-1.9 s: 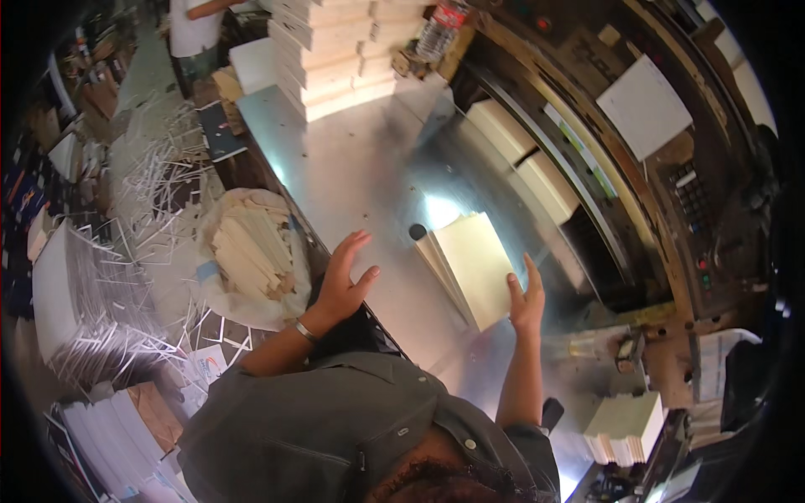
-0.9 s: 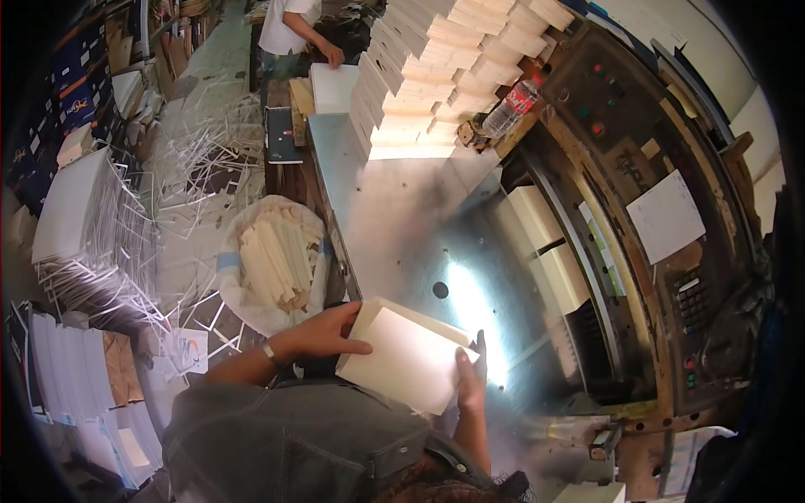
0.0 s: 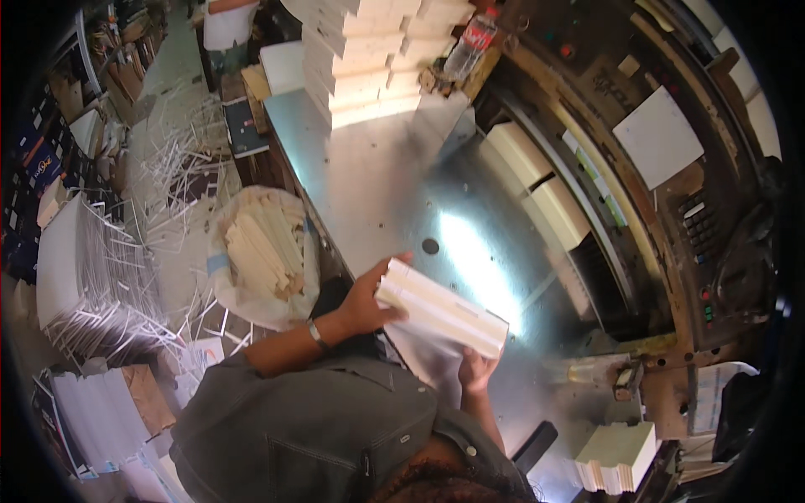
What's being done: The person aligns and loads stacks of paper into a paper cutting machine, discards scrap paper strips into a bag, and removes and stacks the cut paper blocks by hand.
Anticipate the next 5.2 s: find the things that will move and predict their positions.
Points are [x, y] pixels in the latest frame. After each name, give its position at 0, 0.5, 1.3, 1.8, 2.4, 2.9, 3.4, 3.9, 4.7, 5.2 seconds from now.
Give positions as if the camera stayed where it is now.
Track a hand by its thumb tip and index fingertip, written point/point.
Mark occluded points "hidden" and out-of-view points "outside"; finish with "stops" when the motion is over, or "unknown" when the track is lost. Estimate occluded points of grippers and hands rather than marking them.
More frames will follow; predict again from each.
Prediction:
stack of cream paper blocks: [440, 314] [438, 315] [430, 319] [432, 317] [438, 308] [482, 139] outside outside outside outside
left hand: [406, 317]/[406, 257] [407, 325]/[404, 276] [378, 327]/[389, 291] [385, 326]/[395, 298] [397, 270]/[402, 281] [396, 237]/[388, 217] [395, 247]/[390, 216] [393, 246]/[389, 219] unknown
right hand: [465, 350]/[488, 318] [456, 353]/[480, 326] [441, 358]/[448, 344] [442, 361]/[448, 342] [484, 350]/[474, 324] [554, 209]/[521, 181] outside outside outside outside

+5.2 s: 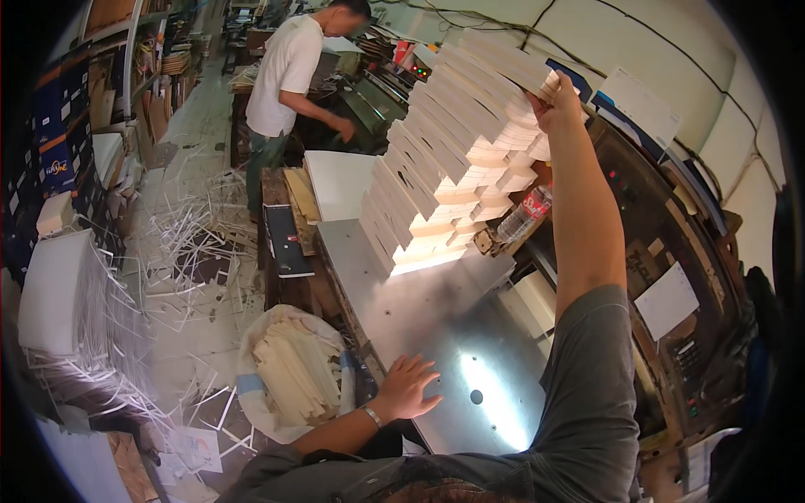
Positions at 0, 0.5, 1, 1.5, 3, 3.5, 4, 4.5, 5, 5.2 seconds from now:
stack of cream paper blocks: [509, 65] [511, 75] [543, 90] [543, 90] hidden hidden hidden hidden hidden hidden
stack of cream paper blocks: [569, 349] [569, 349] [569, 349] [569, 349] [561, 349] [552, 393] [445, 423] [417, 427] [487, 451] [484, 454]
left hand: [439, 397]/[437, 374] [437, 395]/[436, 373] [432, 400]/[434, 376] [417, 391]/[423, 366] [415, 391]/[422, 368] [425, 393]/[429, 371] [403, 389]/[375, 374] [385, 404]/[358, 386] [454, 454]/[480, 413] [455, 448]/[484, 418]
right hand: [558, 69]/[550, 76] [573, 91]/[559, 113] [507, 380]/[523, 372] [571, 381]/[576, 391] [572, 360]/[569, 365] [572, 417]/[570, 414] [487, 437]/[483, 418] [460, 435]/[474, 403] [480, 482]/[503, 460] [470, 488]/[496, 466]

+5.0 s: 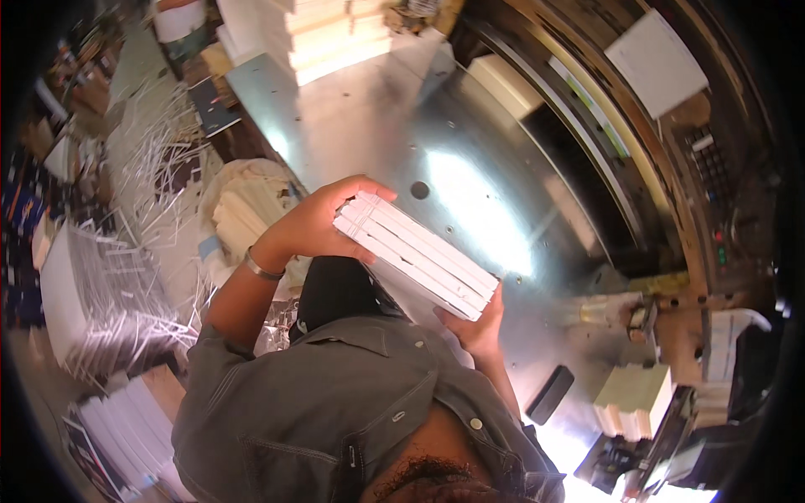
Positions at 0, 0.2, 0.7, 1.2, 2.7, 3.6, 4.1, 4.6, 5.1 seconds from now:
stack of cream paper blocks: [416, 255] [421, 261] [427, 261] [424, 255] [471, 223] [478, 223] [472, 219] [362, 240] [413, 243]
left hand: [370, 261]/[393, 199] [374, 253]/[403, 208] [399, 291]/[429, 256] [398, 295]/[420, 262] [398, 283]/[419, 268] [444, 254]/[462, 220] [421, 230]/[414, 199] [327, 246]/[330, 237] [375, 263]/[365, 199]
right hand: [439, 307]/[467, 276] [431, 315]/[462, 285] [483, 276]/[486, 260] [461, 275]/[457, 246] [521, 229]/[518, 206] [545, 260]/[554, 253] [493, 262]/[512, 244] [418, 246]/[424, 204] [463, 269]/[475, 230]

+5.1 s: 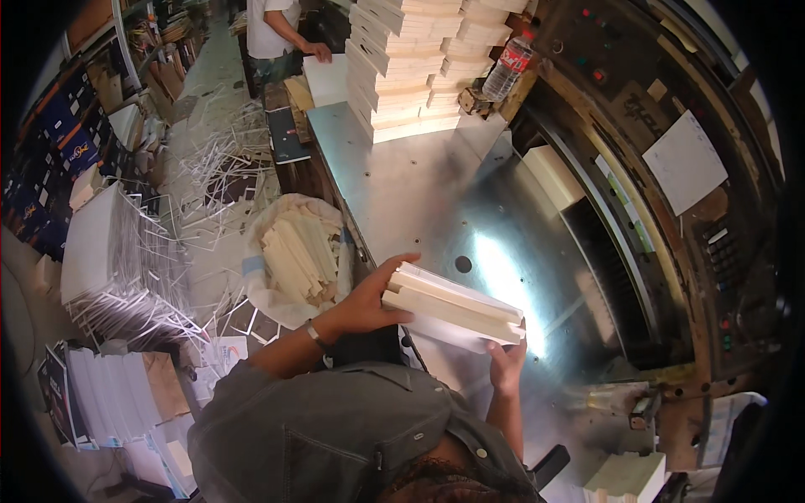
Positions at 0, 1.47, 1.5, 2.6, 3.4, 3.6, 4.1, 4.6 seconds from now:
stack of cream paper blocks: [453, 308] [455, 323] [454, 321] [467, 323] [416, 241] [380, 205] [336, 149] [324, 126]
left hand: [413, 320]/[416, 261] [405, 335]/[413, 295] [404, 335]/[411, 294] [433, 304]/[425, 264] [393, 256]/[360, 233] [376, 217]/[353, 207] [310, 148]/[310, 146] [301, 121]/[307, 124]
right hand: [489, 340]/[505, 308] [457, 356]/[465, 338] [458, 354]/[466, 338] [498, 364]/[493, 359] [452, 286]/[471, 271] [415, 240]/[436, 228] [376, 218]/[407, 192] [365, 221]/[389, 192]

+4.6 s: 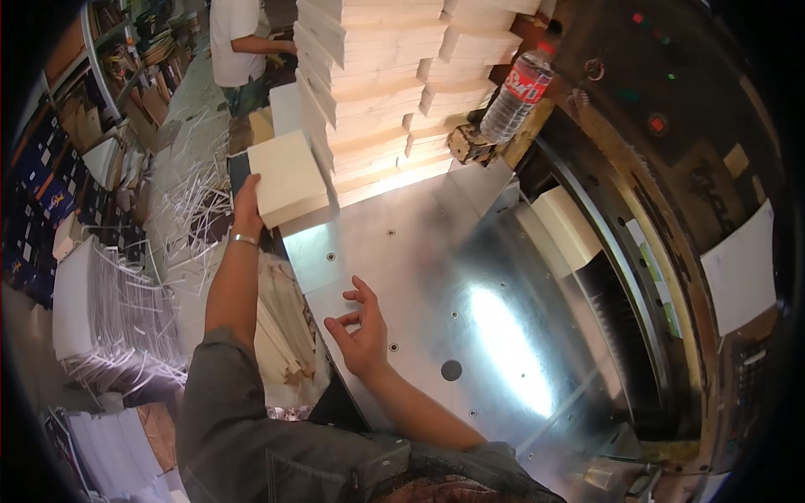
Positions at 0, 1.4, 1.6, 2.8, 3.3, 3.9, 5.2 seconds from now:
stack of cream paper blocks: [287, 177] [297, 178] [303, 176] [295, 182] stops
stack of cream paper blocks: [566, 229] [566, 229] [566, 229] [566, 229] [564, 218] [574, 305] [346, 378]
left hand: [259, 174]/[268, 174] [268, 176]/[274, 175] [272, 173]/[280, 172] [437, 303]/[425, 259] [444, 303]/[435, 260] [442, 297]/[432, 255] [293, 358]/[325, 363]
right hand: [330, 322]/[358, 280] [331, 317]/[358, 279] [336, 318]/[358, 277] [576, 249]/[586, 265] [591, 230]/[578, 243] [591, 339]/[591, 335] [386, 419]/[419, 379]

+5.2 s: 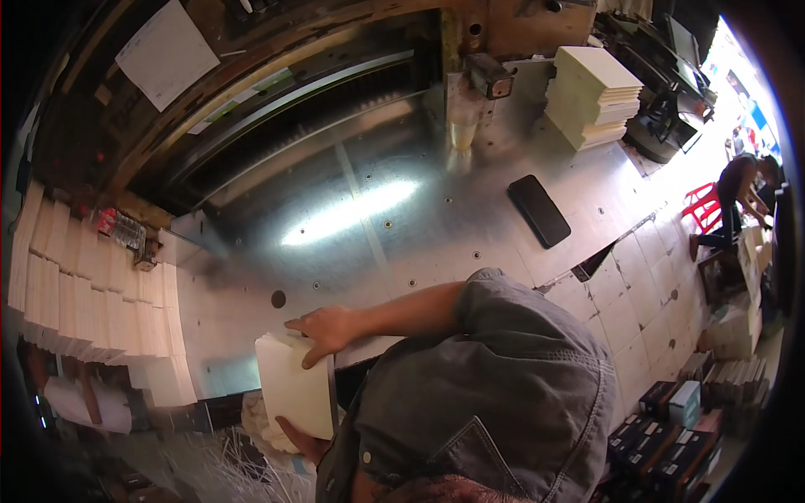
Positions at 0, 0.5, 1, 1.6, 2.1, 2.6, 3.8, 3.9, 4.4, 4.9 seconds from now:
stack of cream paper blocks: [296, 384] [307, 351] [319, 349] [318, 347] [332, 352] [340, 347] [307, 259] [307, 259] [307, 353] [306, 323]
left hand: [277, 420]/[292, 395] [296, 387]/[249, 360] [333, 364]/[300, 334] [347, 361]/[322, 335] [348, 361]/[333, 347] [354, 365]/[335, 362] [339, 312]/[317, 284] [341, 319]/[308, 290] [306, 396]/[305, 392] [312, 378]/[272, 361]
right hand: [310, 365]/[294, 328] [373, 347]/[349, 303] [380, 316]/[364, 293] [341, 320]/[318, 303] [327, 249]/[303, 241] [362, 320]/[321, 294] [362, 221]/[363, 195] [352, 242]/[354, 200] [321, 318]/[289, 287] [339, 301]/[318, 264]

